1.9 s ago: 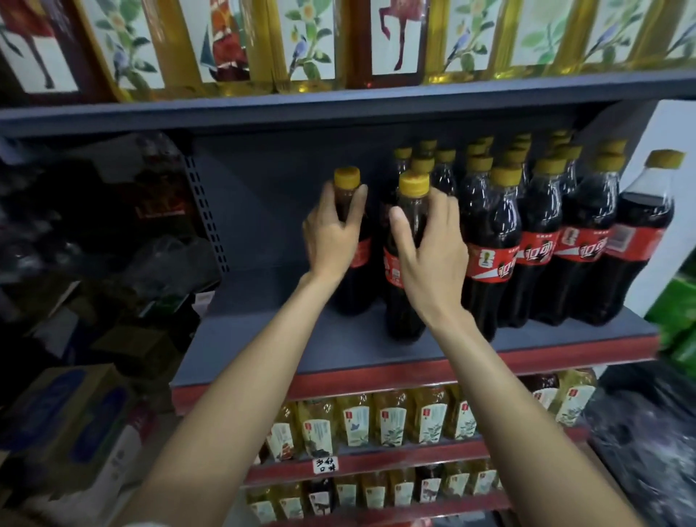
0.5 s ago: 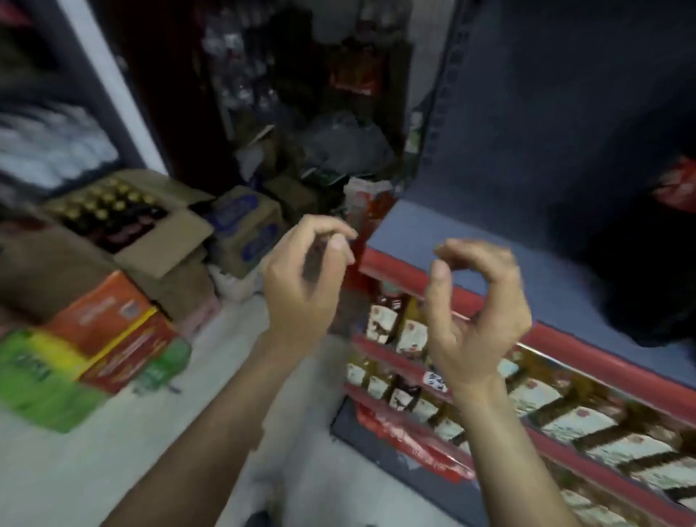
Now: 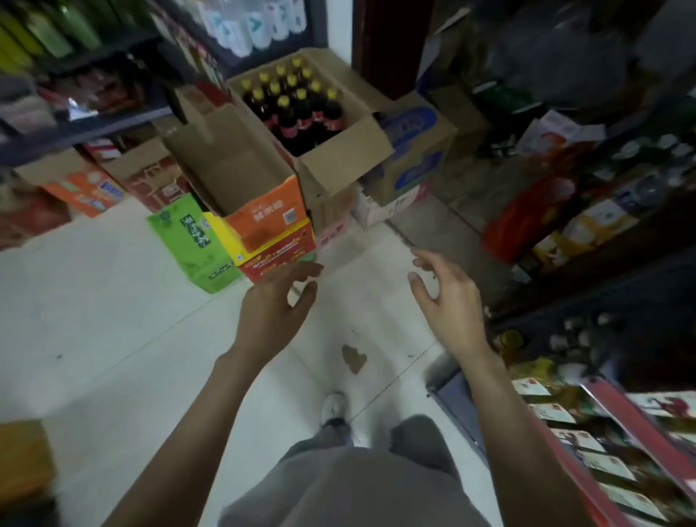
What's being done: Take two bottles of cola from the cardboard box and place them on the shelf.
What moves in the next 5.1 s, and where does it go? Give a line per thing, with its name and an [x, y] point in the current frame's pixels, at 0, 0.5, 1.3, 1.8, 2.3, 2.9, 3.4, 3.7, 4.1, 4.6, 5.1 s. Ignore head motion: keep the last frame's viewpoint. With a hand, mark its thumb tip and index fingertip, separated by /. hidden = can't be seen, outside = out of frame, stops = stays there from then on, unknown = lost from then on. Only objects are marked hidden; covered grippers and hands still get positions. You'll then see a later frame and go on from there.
cola bottle with yellow cap: [289, 127] [289, 127] [289, 127] [288, 126] [275, 82] [343, 141] [505, 316] outside hidden hidden hidden
cola bottle with yellow cap: [333, 120] [333, 120] [333, 120] [326, 123] [331, 73] [385, 184] [567, 440] outside hidden hidden hidden
left hand: [312, 282]/[319, 271] [280, 163]/[283, 158] [288, 112]/[275, 100] [291, 123]/[284, 109] [281, 77]/[276, 63] [356, 117]/[365, 122] [560, 295]/[573, 307] outside unknown
right hand: [413, 273]/[414, 252] [348, 164]/[349, 154] [322, 113]/[339, 100] [315, 118]/[330, 109] [316, 67]/[340, 61] [376, 168]/[410, 163] [568, 409]/[684, 432] outside unknown

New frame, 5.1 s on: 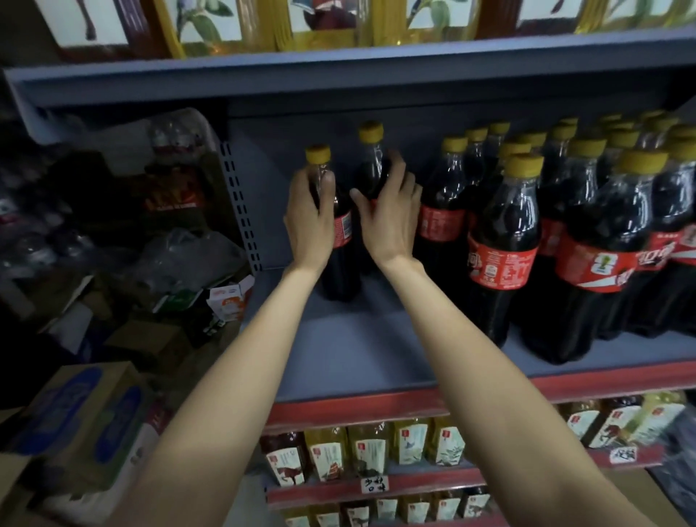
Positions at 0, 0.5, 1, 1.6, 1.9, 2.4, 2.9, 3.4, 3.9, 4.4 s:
cola bottle with yellow cap: [333, 223] [334, 208] [359, 194] [380, 200] stops
cola bottle with yellow cap: [371, 196] [398, 192] [411, 189] stops
left hand: [328, 175]/[326, 178] [358, 201]/[324, 156] [375, 190]/[348, 151] [355, 194]/[344, 166] [244, 253]/[258, 241] outside outside outside outside outside
right hand: [358, 188]/[394, 154] [402, 179]/[425, 149] [382, 224]/[386, 165] [386, 232]/[389, 179] [338, 248]/[339, 236] outside outside outside outside outside

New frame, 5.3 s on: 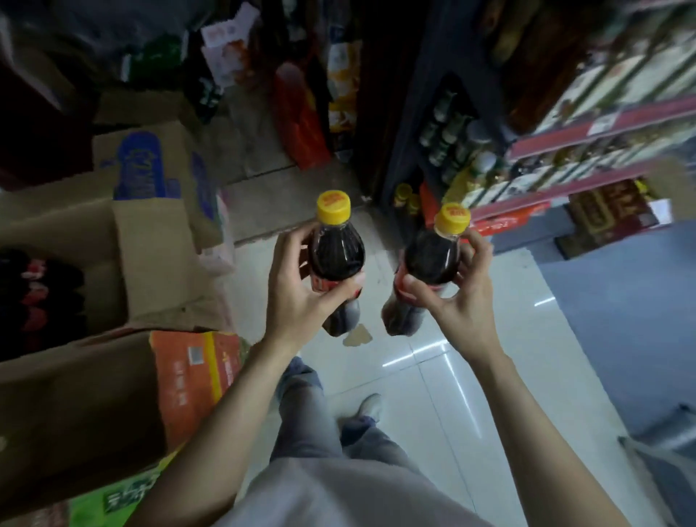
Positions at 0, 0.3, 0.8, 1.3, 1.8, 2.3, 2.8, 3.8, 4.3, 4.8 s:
cola bottle with yellow cap: [337, 266] [524, 237] outside outside outside outside outside stops
cola bottle with yellow cap: [424, 272] [628, 251] outside outside outside outside outside stops
left hand: [360, 275]/[330, 227] [562, 243]/[524, 178] outside outside outside outside outside [243, 362]/[227, 357] [19, 343]/outside outside
right hand: [403, 281]/[448, 232] [622, 238]/[675, 170] outside outside outside outside outside [286, 259]/[258, 245] [69, 257]/[43, 251] [17, 319]/outside

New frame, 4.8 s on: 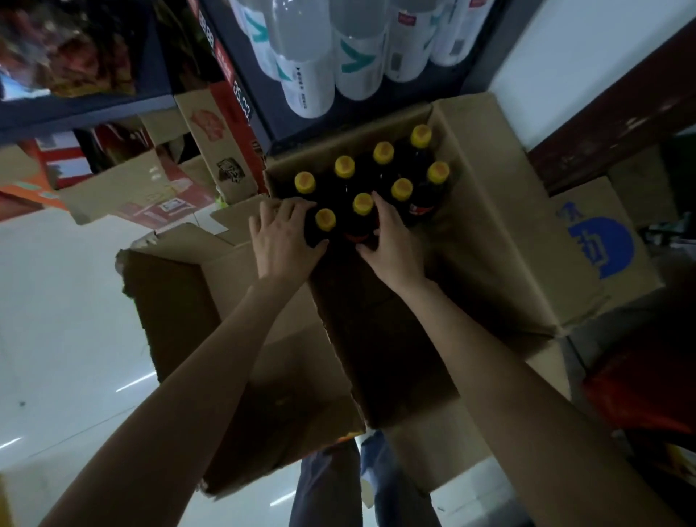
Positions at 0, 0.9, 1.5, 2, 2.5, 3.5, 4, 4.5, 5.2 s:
cola bottle with yellow cap: [323, 230] [369, 276] outside hidden hidden hidden hidden hidden hidden
cola bottle with yellow cap: [360, 221] [466, 291] outside hidden hidden hidden hidden hidden hidden
left hand: [324, 237]/[309, 199] [388, 286]/[384, 237] outside unknown
right hand: [355, 244]/[373, 193] [428, 297]/[512, 274] outside unknown

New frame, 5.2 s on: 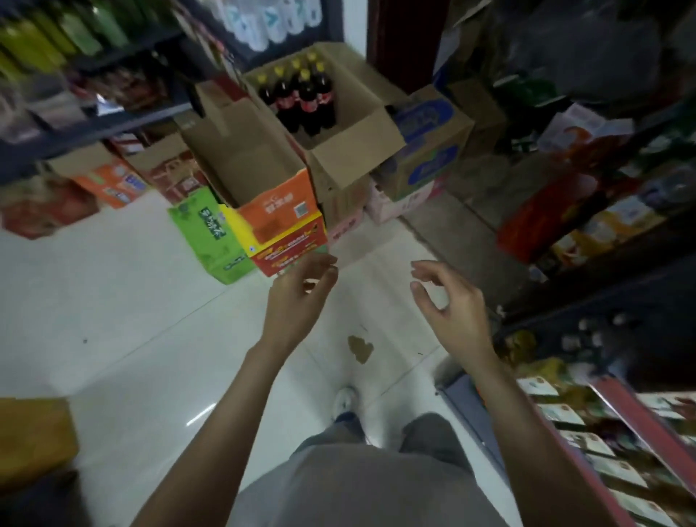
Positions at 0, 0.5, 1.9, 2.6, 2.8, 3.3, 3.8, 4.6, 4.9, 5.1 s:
cola bottle with yellow cap: [309, 103] [309, 103] [302, 87] [358, 93] [376, 148] [510, 243] hidden hidden hidden hidden
cola bottle with yellow cap: [324, 96] [324, 96] [324, 83] [378, 106] [398, 176] [542, 329] hidden hidden hidden hidden
left hand: [334, 270]/[339, 263] [288, 135]/[286, 140] [311, 92]/[298, 72] [359, 109]/[369, 83] [375, 163]/[396, 140] [508, 273]/[545, 223] unknown
right hand: [415, 283]/[414, 265] [349, 139]/[349, 128] [314, 88]/[330, 73] [360, 112]/[391, 92] [377, 177]/[415, 164] [523, 308]/[613, 326] unknown

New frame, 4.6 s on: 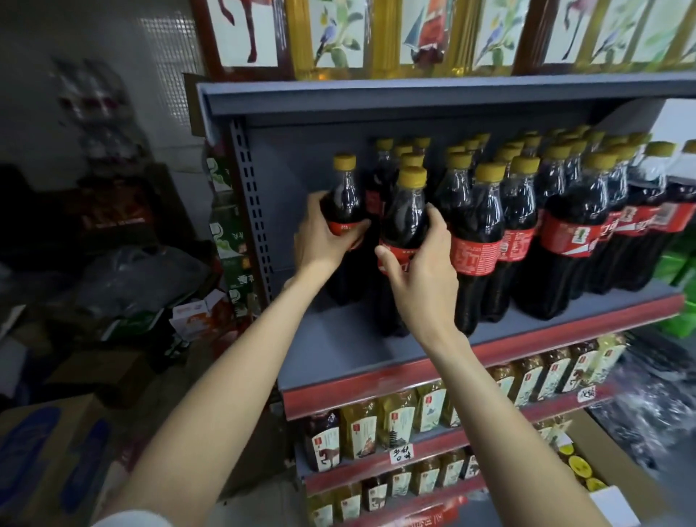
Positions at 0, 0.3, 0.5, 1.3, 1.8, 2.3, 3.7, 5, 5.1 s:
cola bottle with yellow cap: [345, 228] [359, 219] [356, 219] [344, 237] hidden hidden hidden hidden hidden
left hand: [366, 220]/[331, 195] [379, 214]/[348, 192] [370, 211]/[346, 190] [190, 391]/[199, 375] outside outside outside outside outside
right hand: [379, 244]/[427, 204] [383, 239]/[434, 197] [380, 249]/[432, 198] [284, 370]/[281, 361] outside outside outside outside outside

